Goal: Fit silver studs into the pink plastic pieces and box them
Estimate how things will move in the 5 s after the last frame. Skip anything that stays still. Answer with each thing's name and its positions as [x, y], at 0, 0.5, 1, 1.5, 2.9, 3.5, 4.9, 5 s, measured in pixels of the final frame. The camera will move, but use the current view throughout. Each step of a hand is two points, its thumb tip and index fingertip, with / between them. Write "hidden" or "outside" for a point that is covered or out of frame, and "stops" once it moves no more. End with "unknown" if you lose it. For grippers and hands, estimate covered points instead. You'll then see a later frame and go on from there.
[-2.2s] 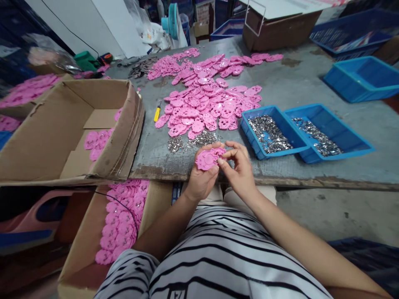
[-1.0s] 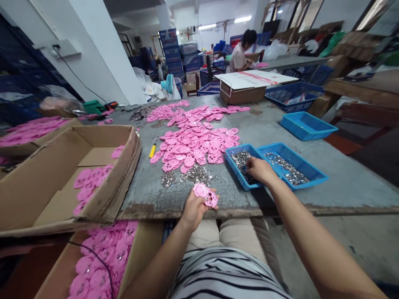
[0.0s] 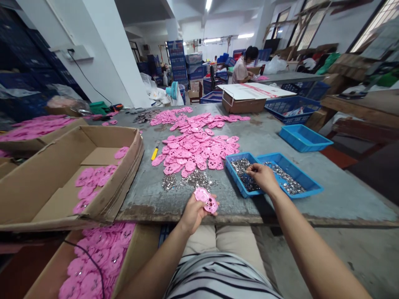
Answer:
pink plastic piece: [206, 200] [206, 200] [205, 188] [209, 191] [214, 198] [214, 199] [214, 195] [216, 196]
left hand: [208, 203]/[206, 193] [206, 199]/[206, 186] [201, 178]/[206, 173] [205, 176]/[210, 175] [209, 182]/[218, 186] [218, 188]/[217, 188] [224, 191]/[215, 182] [213, 185]/[216, 181]
right hand: [246, 171]/[247, 174] [236, 169]/[240, 174] [211, 188]/[215, 193] [213, 191]/[216, 194] [248, 181]/[247, 179] [245, 173]/[244, 175] [226, 193]/[229, 198] [228, 192]/[230, 198]

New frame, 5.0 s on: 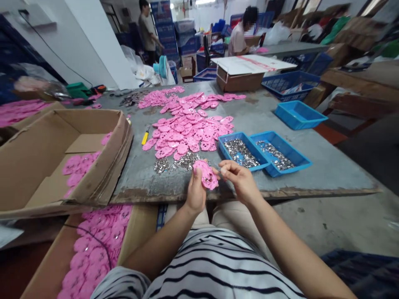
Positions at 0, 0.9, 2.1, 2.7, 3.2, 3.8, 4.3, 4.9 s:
left hand: [203, 164]/[207, 160] [195, 164]/[205, 156] [209, 171]/[208, 172] [213, 173]/[207, 173] [213, 178]/[207, 174] [216, 184]/[205, 173] stops
right hand: [218, 170]/[221, 176] [210, 175]/[215, 180] [265, 157]/[263, 158] [269, 154]/[263, 151] [243, 157]/[253, 163] [203, 181]/[213, 184] stops

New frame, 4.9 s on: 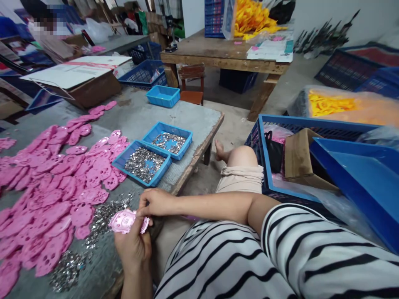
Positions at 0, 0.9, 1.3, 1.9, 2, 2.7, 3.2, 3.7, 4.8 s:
pink plastic piece: [128, 222] [126, 225] [128, 222] [106, 214] [107, 215] [125, 206] [129, 202] [134, 199] [120, 211]
blue tray full of silver studs: [143, 164] [143, 164] [143, 164] [146, 152] stops
left hand: [146, 212]/[131, 211] [140, 213]/[128, 214] [140, 211]/[130, 212] [109, 202]/[108, 201] [94, 206]/[110, 199] [82, 209]/[126, 184] [89, 201]/[131, 184] [101, 198]/[142, 185] [126, 209]/[120, 201]
right hand: [136, 218]/[143, 214] [139, 212]/[143, 212] [141, 206]/[145, 208] [148, 183]/[153, 185] [144, 183]/[152, 184] [126, 201]/[138, 201] [131, 200]/[142, 199] [134, 200]/[149, 197] [120, 180]/[127, 181]

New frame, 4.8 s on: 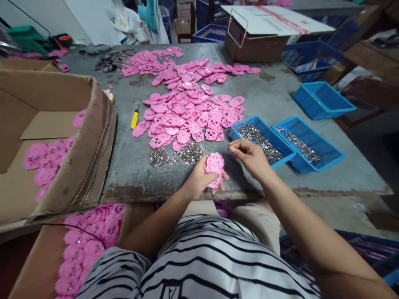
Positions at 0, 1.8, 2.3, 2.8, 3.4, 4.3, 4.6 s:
pink plastic piece: [214, 169] [92, 246] [101, 231] hidden hidden hidden hidden
pink plastic piece: [214, 134] [214, 134] [214, 134] [214, 134] [214, 132] [205, 169] [202, 171]
left hand: [223, 175]/[218, 161] [93, 238]/[96, 236] [94, 220]/[95, 220] [104, 217]/[104, 221] [104, 225]/[94, 230] [209, 164]/[202, 163] [208, 163]/[202, 160]

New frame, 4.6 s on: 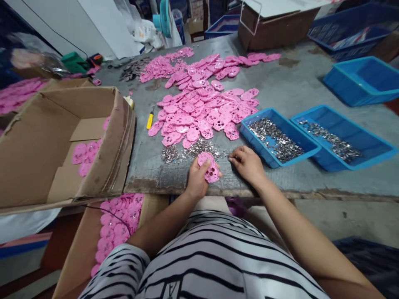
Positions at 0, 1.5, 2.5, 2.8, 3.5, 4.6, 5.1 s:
pink plastic piece: [209, 167] [216, 169] [225, 178] [225, 176] [208, 172] [211, 168] [212, 172]
left hand: [214, 159]/[209, 157] [232, 170]/[220, 166] [221, 166]/[222, 161] [221, 165]/[222, 160] [212, 168]/[210, 162] [225, 169]/[213, 160] [225, 171]/[213, 163]
right hand: [229, 158]/[228, 160] [230, 167]/[233, 176] [229, 175]/[231, 180] [230, 174]/[231, 179] [230, 150]/[227, 147] [225, 170]/[226, 167] [227, 173]/[229, 168]

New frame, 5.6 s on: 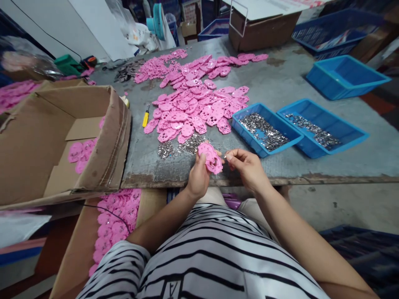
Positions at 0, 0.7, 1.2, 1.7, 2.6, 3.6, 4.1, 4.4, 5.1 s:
left hand: [209, 151]/[212, 148] [221, 169]/[209, 150] [222, 170]/[212, 151] [215, 167]/[206, 152] [215, 165]/[208, 152] [227, 155]/[216, 146] [206, 146]/[216, 142] [208, 147]/[217, 143] [221, 159]/[216, 154]
right hand: [223, 155]/[227, 162] [217, 161]/[219, 167] [219, 161]/[222, 164] [259, 131]/[259, 125] [258, 129]/[254, 130] [229, 156]/[232, 162] [224, 158]/[227, 164] [224, 159]/[227, 164] [299, 123]/[302, 121]

